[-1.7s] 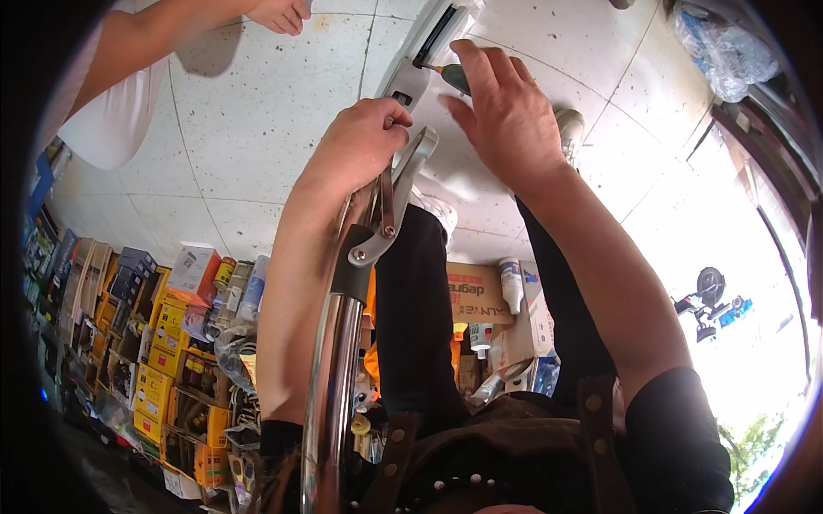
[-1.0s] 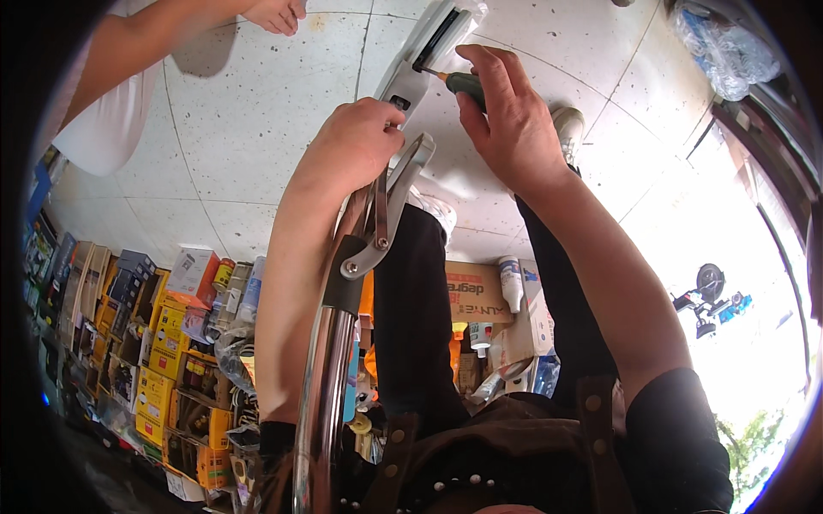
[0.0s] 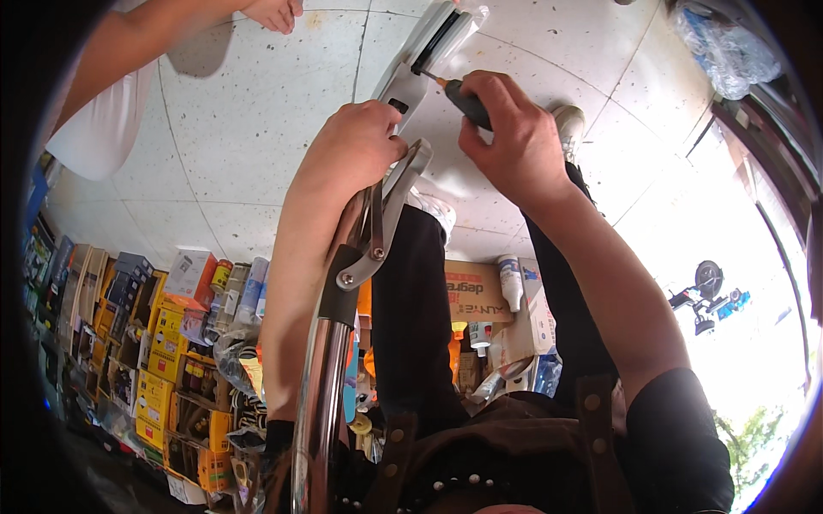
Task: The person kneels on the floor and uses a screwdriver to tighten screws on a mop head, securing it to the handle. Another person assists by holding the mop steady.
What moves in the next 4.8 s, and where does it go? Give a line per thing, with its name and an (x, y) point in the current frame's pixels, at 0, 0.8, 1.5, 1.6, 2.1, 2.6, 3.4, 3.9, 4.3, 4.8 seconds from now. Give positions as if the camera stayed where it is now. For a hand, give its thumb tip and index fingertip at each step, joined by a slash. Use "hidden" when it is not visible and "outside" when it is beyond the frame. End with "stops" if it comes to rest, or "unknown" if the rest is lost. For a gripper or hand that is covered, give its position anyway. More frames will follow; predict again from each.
sponge mop with steel handle: (354, 247) (345, 252) (340, 253) (344, 253) (339, 256) (324, 244) (273, 159) (261, 172) (257, 163) (284, 173)
green and orange screwdriver: (459, 94) (464, 68) (489, 98) (491, 97) (489, 100) (535, 155) (529, 149) (516, 140) (527, 122) (524, 108)
left hand: (394, 143)/(392, 122) (387, 144)/(388, 123) (385, 147)/(386, 132) (386, 147)/(386, 135) (386, 144)/(368, 108) (396, 153)/(373, 126) (374, 105)/(349, 76) (382, 97)/(354, 80) (386, 73)/(358, 67) (372, 116)/(368, 89)
right hand: (467, 120)/(467, 91) (474, 82)/(482, 54) (503, 132)/(510, 102) (504, 131)/(511, 101) (506, 134)/(515, 104) (543, 192)/(566, 171) (513, 189)/(536, 168) (503, 182)/(525, 160) (519, 146)/(536, 126) (519, 131)/(532, 106)

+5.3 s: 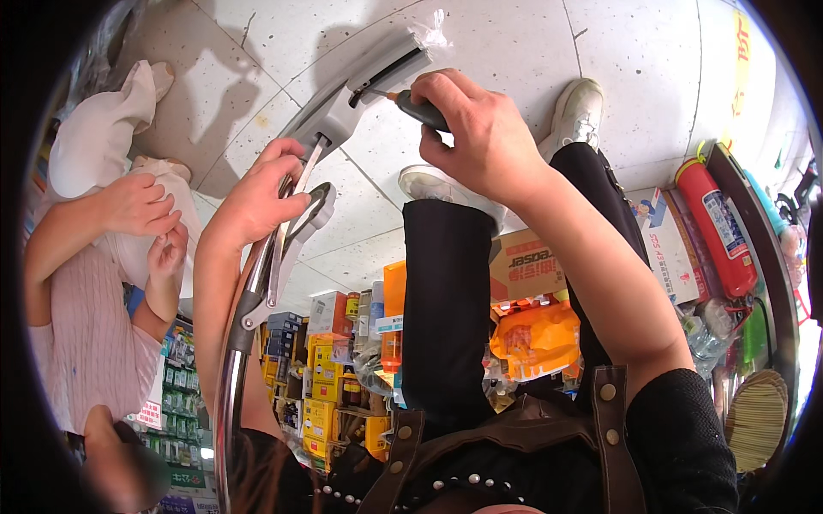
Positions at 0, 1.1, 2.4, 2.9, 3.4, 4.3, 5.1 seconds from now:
sponge mop with steel handle: (261, 276) (265, 270) (264, 271) (270, 272) (279, 276) (305, 288) (312, 288)
green and orange screwdriver: (410, 103) (404, 113) (392, 130) (390, 131) (385, 140) (402, 168) (400, 173)
left hand: (303, 195)/(291, 184) (308, 195)/(293, 183) (310, 188)/(291, 184) (316, 189)/(298, 192) (328, 182)/(304, 189) (347, 204)/(337, 204) (354, 205)/(347, 205)
right hand: (434, 128)/(423, 95) (431, 145)/(419, 118) (415, 178)/(396, 167) (407, 177)/(394, 161) (402, 187)/(385, 169) (414, 212)/(406, 194) (407, 217)/(406, 201)

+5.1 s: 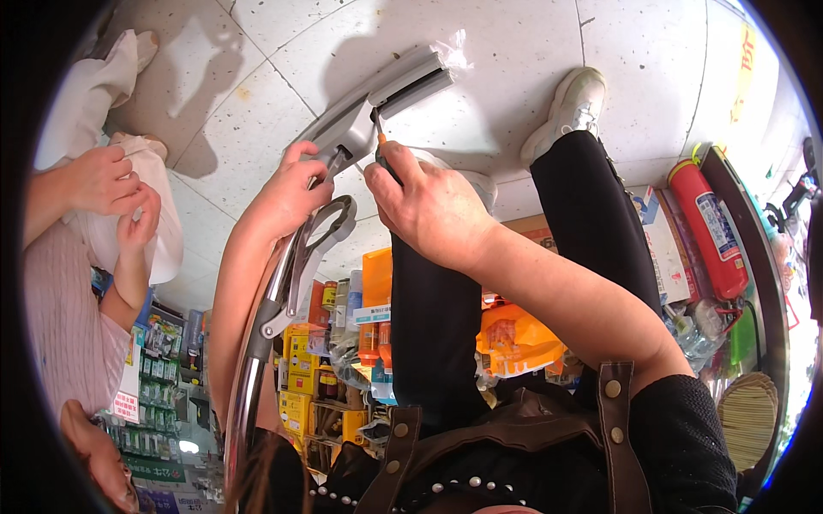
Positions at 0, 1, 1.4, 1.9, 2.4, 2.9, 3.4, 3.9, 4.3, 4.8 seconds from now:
sponge mop with steel handle: (283, 280) (312, 296) (335, 304) stops
green and orange screwdriver: (383, 149) (397, 173) (408, 191) (423, 196) (421, 195) (414, 190) stops
left hand: (331, 187)/(322, 188) (351, 206)/(339, 215) (367, 214)/(366, 219) (370, 217)/(366, 223) (371, 213)/(366, 222) (369, 215)/(364, 216) (367, 220)/(361, 226) stops
right hand: (390, 199)/(389, 180) (400, 215)/(401, 200) (413, 229)/(414, 214) (427, 228)/(428, 215) (420, 233)/(421, 219) (413, 237)/(412, 224) (415, 238)/(413, 225) (415, 247)/(404, 233) stops

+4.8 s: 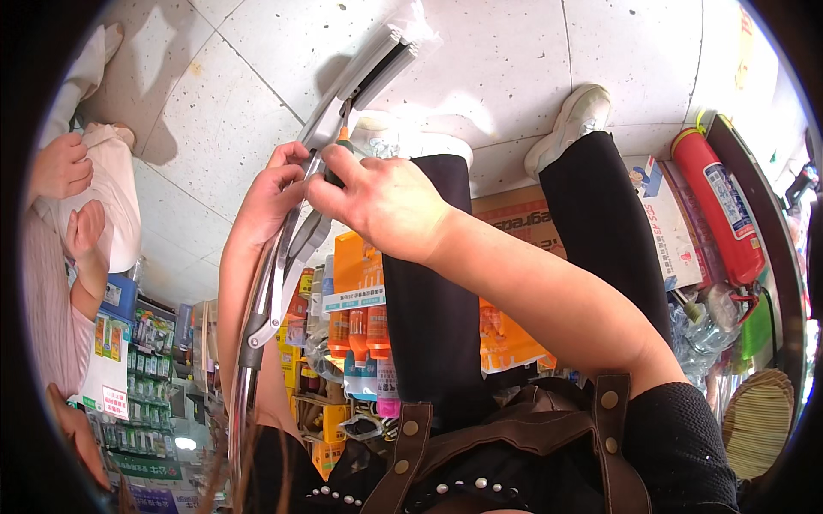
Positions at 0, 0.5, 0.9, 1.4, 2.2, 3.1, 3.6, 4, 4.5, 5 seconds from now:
green and orange screwdriver: (342, 145) (347, 144) (348, 147) (345, 142) (349, 155) (430, 84) (425, 82) (429, 73) (425, 77) (425, 88)
left hand: (311, 184)/(301, 192) (313, 187)/(308, 185) (310, 187)/(306, 187) (312, 180)/(302, 165) (312, 184)/(307, 176) (310, 193)/(302, 191) (310, 195)/(300, 192) (309, 188)/(295, 194) (304, 187)/(298, 169) (311, 194)/(306, 193)
right hand: (346, 203)/(333, 190) (350, 204)/(335, 191) (354, 205)/(339, 194) (345, 202)/(338, 188) (359, 218)/(343, 200) (434, 92)/(447, 74) (432, 84)/(442, 70) (437, 76)/(449, 61) (433, 84)/(441, 64) (434, 96)/(441, 76)

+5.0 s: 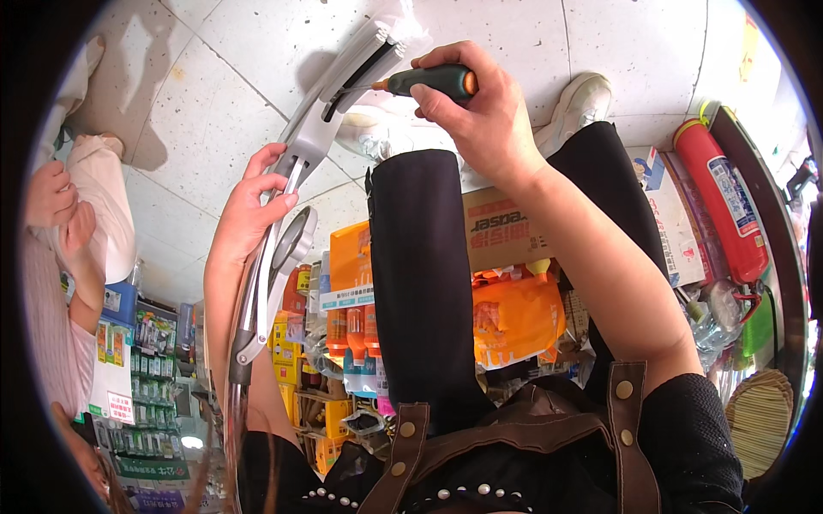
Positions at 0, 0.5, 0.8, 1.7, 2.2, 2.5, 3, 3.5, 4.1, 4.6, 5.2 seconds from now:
green and orange screwdriver: (408, 84) (399, 92) (391, 87) (392, 67) (356, 62) (368, 129) (377, 66) (399, 56) (402, 35) (406, 49) (430, 31)
left hand: (295, 200)/(291, 199) (297, 206)/(294, 205) (295, 207)/(294, 206) (282, 222)/(285, 221) (288, 224)/(291, 221) (289, 224)/(289, 223) (292, 223)/(288, 224) (289, 220)/(290, 224) (291, 221)/(293, 219) (294, 215)/(290, 217) (291, 211)/(287, 217)
right hand: (418, 92)/(426, 70) (407, 104)/(414, 76) (401, 100)/(407, 71) (401, 59)/(413, 47) (365, 51)/(375, 41) (408, 153)/(380, 145) (385, 55)/(394, 46) (414, 46)/(418, 36) (412, 15)/(410, 17) (414, 35)/(409, 36) (448, 18)/(438, 16)

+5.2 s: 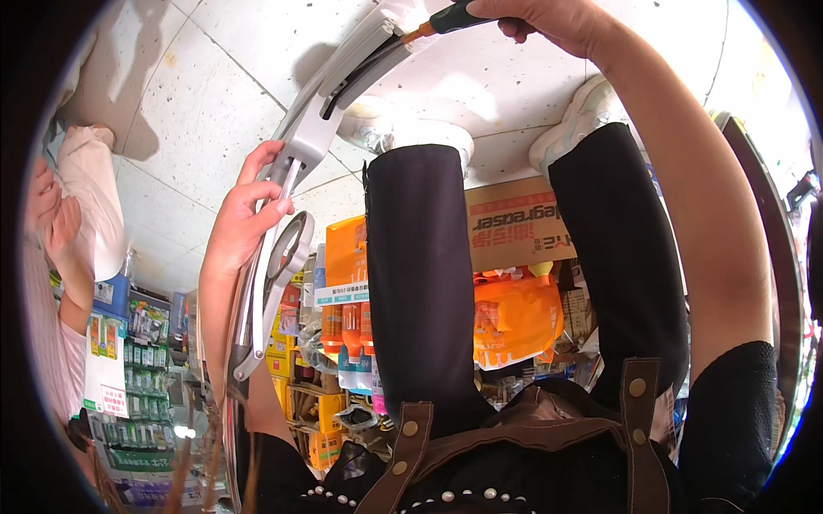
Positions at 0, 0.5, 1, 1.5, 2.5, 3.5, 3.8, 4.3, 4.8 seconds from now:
sponge mop with steel handle: (253, 298) (251, 302) (249, 299) (249, 298) (250, 293) (258, 290) (263, 288) (283, 294) (318, 289)
green and orange screwdriver: (449, 19) (461, 34) (435, 36) (445, 25) (475, 47) (395, 112) (427, 174) (404, 122) (412, 100)
left hand: (289, 207)/(284, 213) (283, 218)/(275, 226) (283, 219)/(282, 224) (283, 218)/(277, 225) (284, 186)/(282, 197) (266, 188)/(271, 174) (249, 277)/(255, 244) (403, 336)/(397, 315) (327, 213)/(299, 204)
right hand: (470, 7)/(458, 4) (483, 25)/(470, 21) (464, 34)/(430, 20) (475, 24)/(451, 11) (507, 64)/(488, 39) (440, 149)/(428, 119) (453, 207)/(444, 170) (423, 166)/(411, 120) (432, 143)/(423, 98)

